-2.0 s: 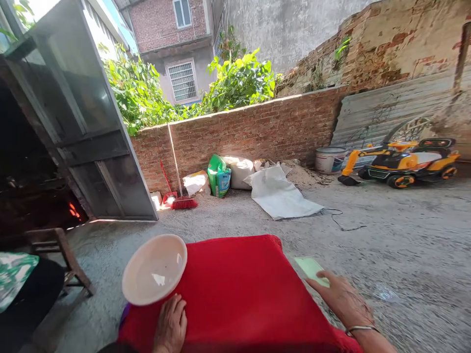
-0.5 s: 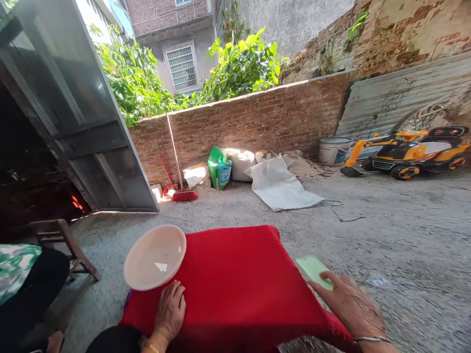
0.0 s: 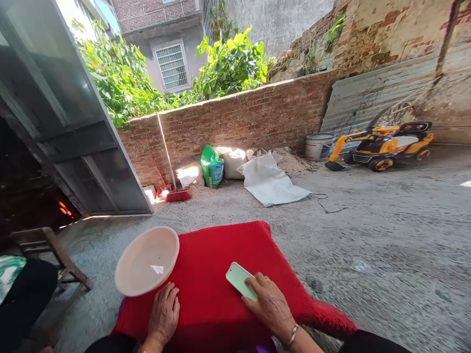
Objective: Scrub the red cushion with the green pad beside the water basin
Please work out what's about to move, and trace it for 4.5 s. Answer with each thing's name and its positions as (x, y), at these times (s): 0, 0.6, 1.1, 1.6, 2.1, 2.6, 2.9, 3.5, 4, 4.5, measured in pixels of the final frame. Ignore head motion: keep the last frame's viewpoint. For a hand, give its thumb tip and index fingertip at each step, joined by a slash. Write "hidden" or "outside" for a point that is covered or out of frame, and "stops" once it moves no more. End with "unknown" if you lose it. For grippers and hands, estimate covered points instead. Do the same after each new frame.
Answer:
light green scrub brush: (242, 281) (255, 258) (257, 252) (262, 262) (260, 269) (258, 279) (256, 287) (305, 280) (248, 295) (309, 280)
right hand: (248, 291)/(247, 284) (257, 265)/(258, 260) (257, 260)/(258, 255) (261, 270)/(262, 264) (260, 279)/(261, 273) unknown

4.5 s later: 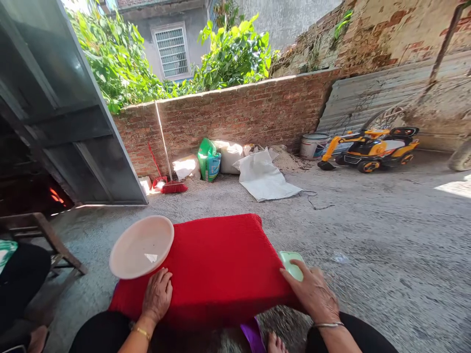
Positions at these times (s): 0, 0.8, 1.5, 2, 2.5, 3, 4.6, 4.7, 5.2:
light green scrub brush: (293, 266) (271, 264) (274, 268) (231, 279) (291, 267) (233, 277) hidden (265, 258) (223, 262)
right hand: (276, 267)/(280, 262) (264, 267)/(266, 261) (267, 269)/(269, 263) (227, 289)/(225, 276) (281, 266)/(286, 263) (229, 286)/(228, 275) unknown

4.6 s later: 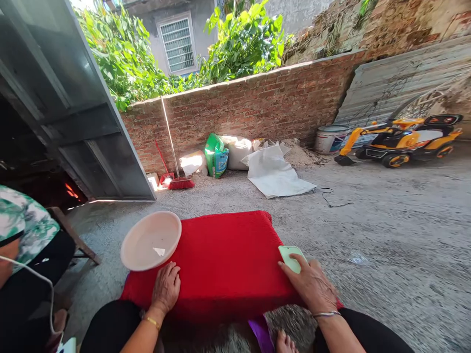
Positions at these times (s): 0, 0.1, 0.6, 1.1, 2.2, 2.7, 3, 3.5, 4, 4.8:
light green scrub brush: hidden (275, 257) (231, 259) (270, 248) (258, 252) (218, 265) (283, 252) (225, 262) (276, 257) (208, 277)

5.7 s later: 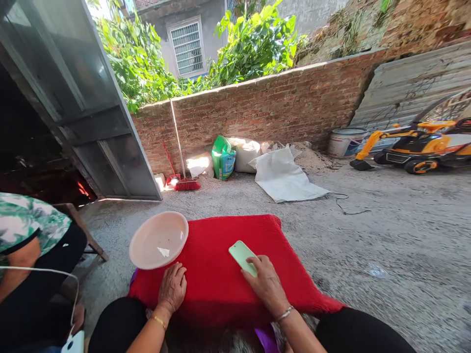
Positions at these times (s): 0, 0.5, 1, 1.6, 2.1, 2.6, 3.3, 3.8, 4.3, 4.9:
light green scrub brush: (244, 259) (244, 259) (283, 254) (235, 257) (295, 255) (220, 276) (244, 288) (242, 303) (211, 288) (215, 270)
left hand: (180, 276)/(186, 270) (179, 275)/(185, 269) (180, 275)/(187, 269) (179, 275)/(185, 269) (180, 275)/(186, 269) (180, 275)/(186, 269) (203, 289)/(204, 271) unknown
right hand: (246, 269)/(246, 262) (244, 270)/(244, 263) (278, 261)/(282, 257) (237, 268)/(237, 263) (287, 259)/(292, 258) (224, 290)/(222, 283) (256, 303)/(247, 292) (253, 322)/(244, 303) (241, 287)/(237, 280) (265, 265)/(264, 266)

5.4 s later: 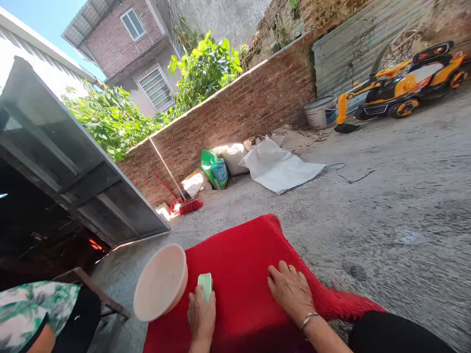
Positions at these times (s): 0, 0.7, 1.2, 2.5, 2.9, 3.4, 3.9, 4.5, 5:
light green scrub brush: (205, 289) (214, 271) hidden (207, 250) (241, 233) (228, 233) (232, 241) (231, 242) (247, 245)
left hand: (209, 294)/(203, 286) (219, 276)/(211, 268) unknown

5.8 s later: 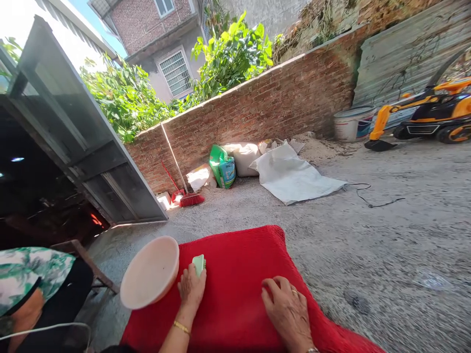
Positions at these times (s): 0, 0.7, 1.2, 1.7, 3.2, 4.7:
light green scrub brush: (198, 267) (253, 265) (218, 279) (267, 280) (183, 311) (264, 316)
left hand: (203, 271)/(197, 267) (258, 275)/(247, 263) (221, 287)/(214, 276) (271, 292)/(258, 275) (184, 317)/(179, 305) (270, 337)/(253, 307)
right hand: (269, 287)/(264, 285) (294, 273)/(290, 273) (297, 271)/(295, 273) (299, 272)/(294, 272) (289, 274)/(284, 272) (295, 275)/(289, 273)

